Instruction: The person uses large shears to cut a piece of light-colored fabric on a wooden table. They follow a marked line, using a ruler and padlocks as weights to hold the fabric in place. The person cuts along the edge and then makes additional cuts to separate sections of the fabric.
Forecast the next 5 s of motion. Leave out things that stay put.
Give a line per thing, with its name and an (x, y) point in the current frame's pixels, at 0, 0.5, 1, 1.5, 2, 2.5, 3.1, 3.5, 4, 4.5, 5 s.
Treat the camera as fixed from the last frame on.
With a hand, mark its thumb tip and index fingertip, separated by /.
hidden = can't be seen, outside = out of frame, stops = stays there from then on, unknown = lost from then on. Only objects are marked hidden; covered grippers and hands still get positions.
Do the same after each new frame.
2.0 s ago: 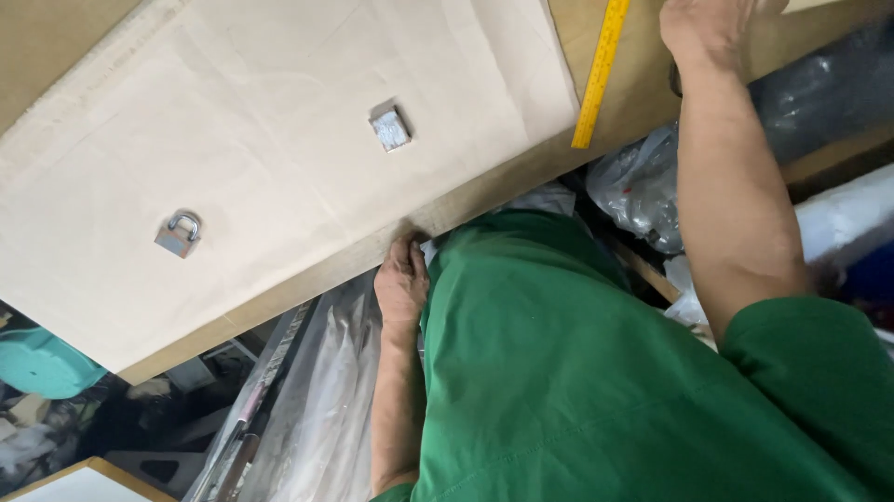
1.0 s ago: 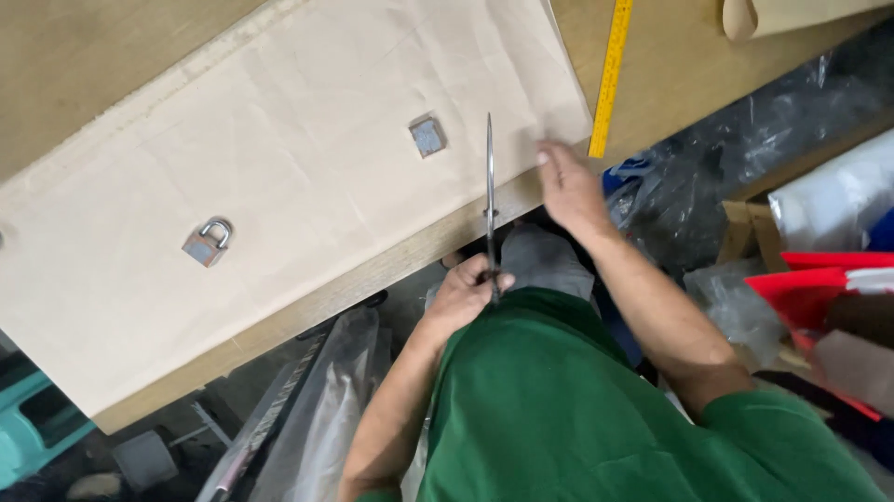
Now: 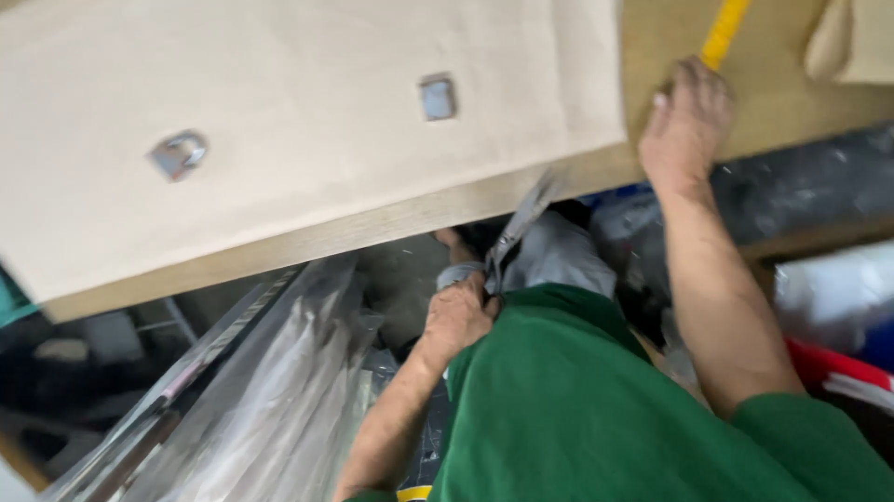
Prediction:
large metal shears: (508, 240) (576, 229) (594, 215) (595, 221) (588, 210) (584, 209) (584, 206) (584, 213) (584, 213) (584, 206) (582, 201)
yellow ruler: (725, 31) (701, 73) stops
left hand: (497, 298)/(479, 289) (587, 287)/(580, 277) (615, 282)/(599, 278) (610, 280)/(598, 277) (611, 273)/(595, 275) (609, 273)/(597, 271) (609, 272)/(601, 272) (610, 273)/(601, 271) (609, 274)/(606, 270) (609, 264)/(602, 263) (607, 259)/(601, 258)
right hand: (656, 99)/(671, 65) (617, 82)/(615, 45) (603, 82)/(607, 50) (611, 78)/(619, 40) (599, 82)/(614, 41) (601, 83)/(615, 43) (604, 79)/(618, 38) (606, 99)/(632, 61) stops

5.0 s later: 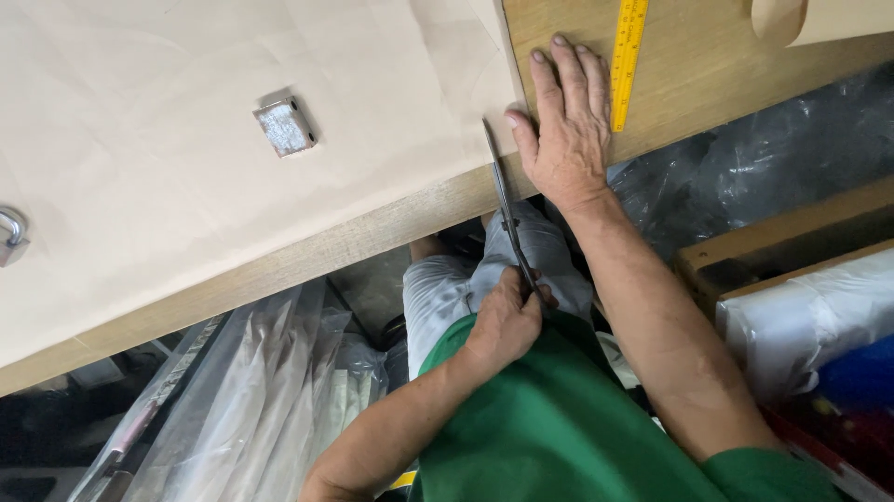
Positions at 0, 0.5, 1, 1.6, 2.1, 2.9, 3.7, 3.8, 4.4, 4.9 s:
large metal shears: (508, 219) (503, 215) (496, 215) (484, 217) (473, 219) (455, 213) (429, 216) (427, 214) (419, 213) (413, 213)
left hand: (540, 288)/(536, 283) (533, 288)/(528, 277) (522, 286)/(517, 281) (503, 287)/(493, 290) (484, 287)/(473, 291) (452, 281)/(447, 263) (416, 270)/(404, 270) (414, 270)/(402, 270) (400, 255)/(394, 259) (396, 247)/(384, 248)

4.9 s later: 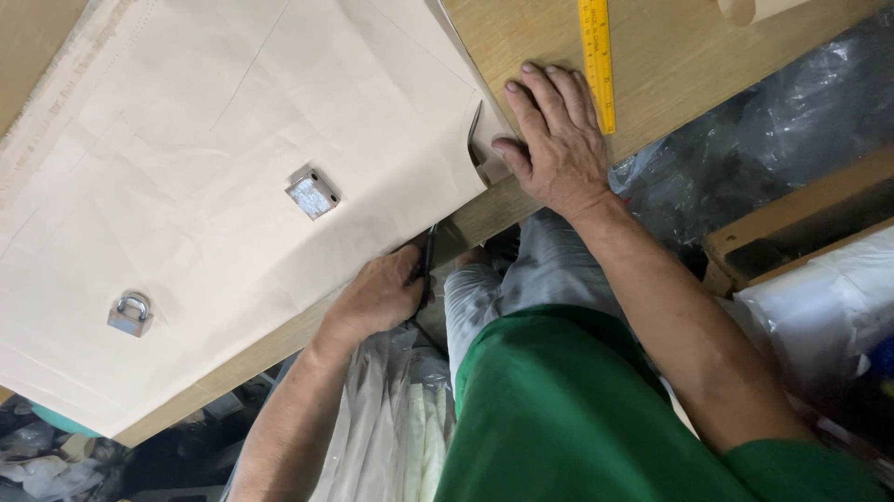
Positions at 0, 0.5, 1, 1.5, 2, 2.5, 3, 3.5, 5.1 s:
large metal shears: (429, 248) (422, 243) (477, 276) (434, 302) (532, 246) (550, 186) (547, 181) (550, 186) (543, 152)
small curved fabric scrap: hidden (492, 138) (503, 132) (523, 215) hidden hidden hidden hidden hidden
left hand: (418, 281)/(408, 284) (410, 261)/(416, 268) (442, 363)/(449, 361) (447, 367)/(443, 356) (555, 313)/(565, 295) (608, 254)/(599, 247) (602, 251)/(596, 247) (601, 248)/(596, 249) (600, 205)/(597, 206)
right hand: (491, 143)/(510, 83) (494, 143)/(515, 79) (504, 139)/(519, 102) (535, 220)/(549, 205) (472, 62)/(476, 35) (389, 44)/outside unknown

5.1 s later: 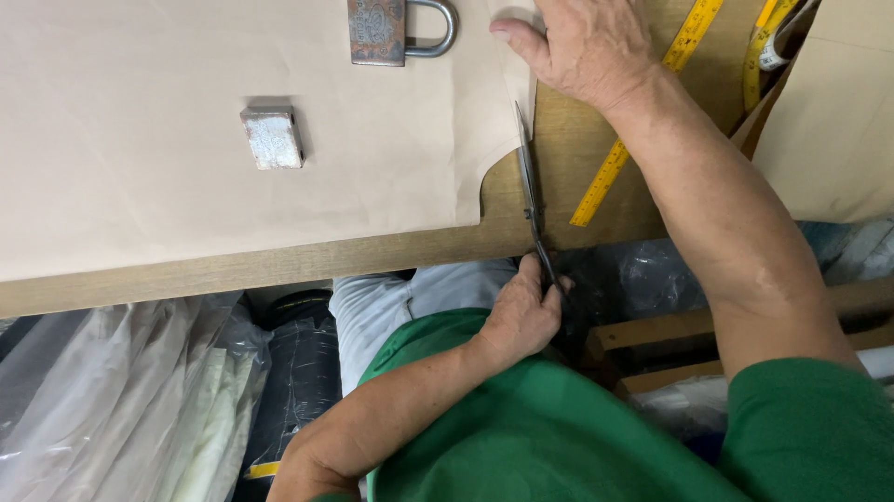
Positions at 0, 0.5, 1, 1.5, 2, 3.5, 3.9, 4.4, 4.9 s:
large metal shears: (532, 209) (534, 212) (536, 210) (536, 212) (533, 192) (526, 143) (524, 141) (521, 119) (520, 111)
left hand: (563, 282)/(554, 278) (561, 283)/(559, 274) (566, 280)/(564, 271) (570, 279)/(568, 271) (565, 264)/(561, 260) (565, 227)/(552, 231) (563, 223)/(560, 224) (561, 203)/(547, 209) (560, 196)/(557, 199)

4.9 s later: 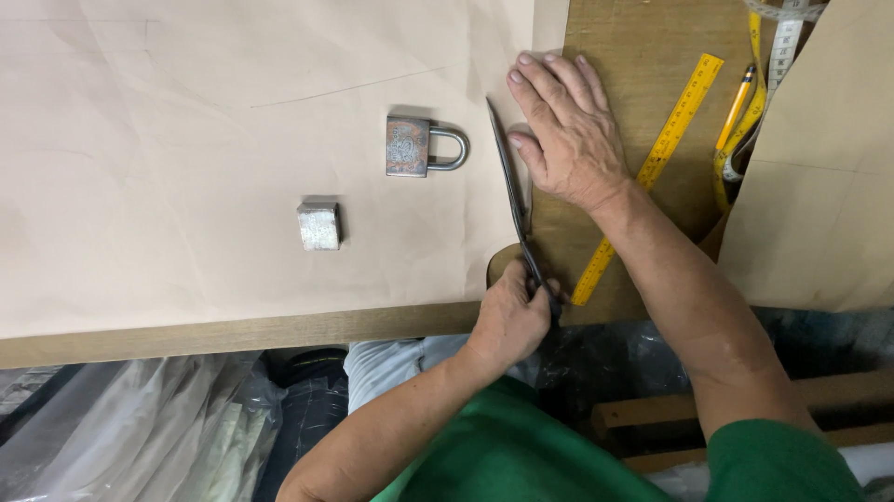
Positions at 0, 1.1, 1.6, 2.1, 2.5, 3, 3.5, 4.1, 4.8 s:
large metal shears: (515, 212) (510, 184) (513, 196) (512, 196) (513, 199) (388, 343) (131, 420) outside outside
left hand: (549, 283)/(548, 285) (542, 256)/(546, 253) (543, 255)/(549, 255) (541, 256)/(547, 257) (548, 279)/(544, 273) (409, 425)/(415, 383) (176, 469)/(186, 434) (13, 436)/(42, 412) outside
right hand: (506, 134)/(512, 73) (507, 134)/(512, 74) (485, 150)/(481, 96) (483, 145)/(477, 97) (518, 124)/(508, 75) (504, 184)/(502, 148) (245, 387)/(229, 365) (133, 407)/(124, 380) outside

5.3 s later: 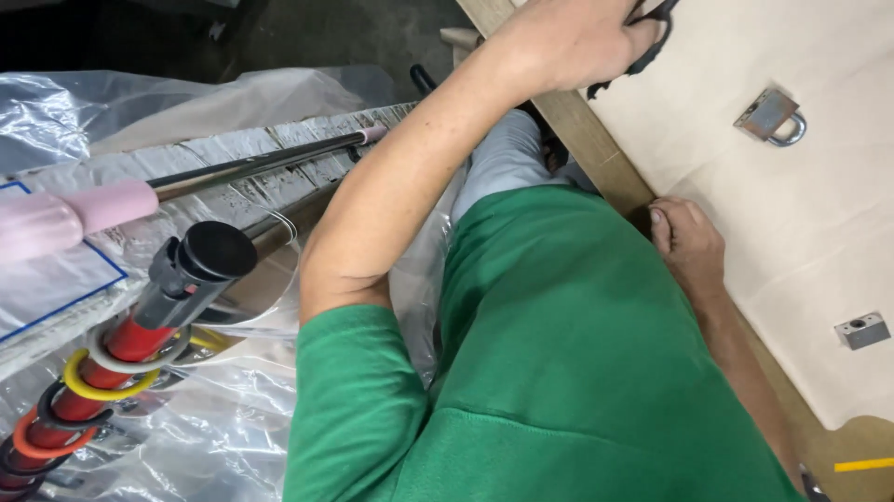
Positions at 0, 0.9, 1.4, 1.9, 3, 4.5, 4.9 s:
large metal shears: (650, 35) outside (502, 74) (473, 113) (501, 111) (547, 73) (572, 53)
left hand: (660, 24)/(644, 8) (606, 20)/(601, 17) (454, 122)/(444, 113) (426, 155)/(416, 145) (473, 154)/(459, 150) (521, 122)/(517, 125) (545, 105)/(539, 106)
right hand: (659, 210)/(651, 208) (611, 82)/(650, 33) (596, 95)/(656, 23) (600, 93)/(666, 15) (605, 92)/(659, 3) (617, 80)/(668, 1) (615, 86)/(672, 2)

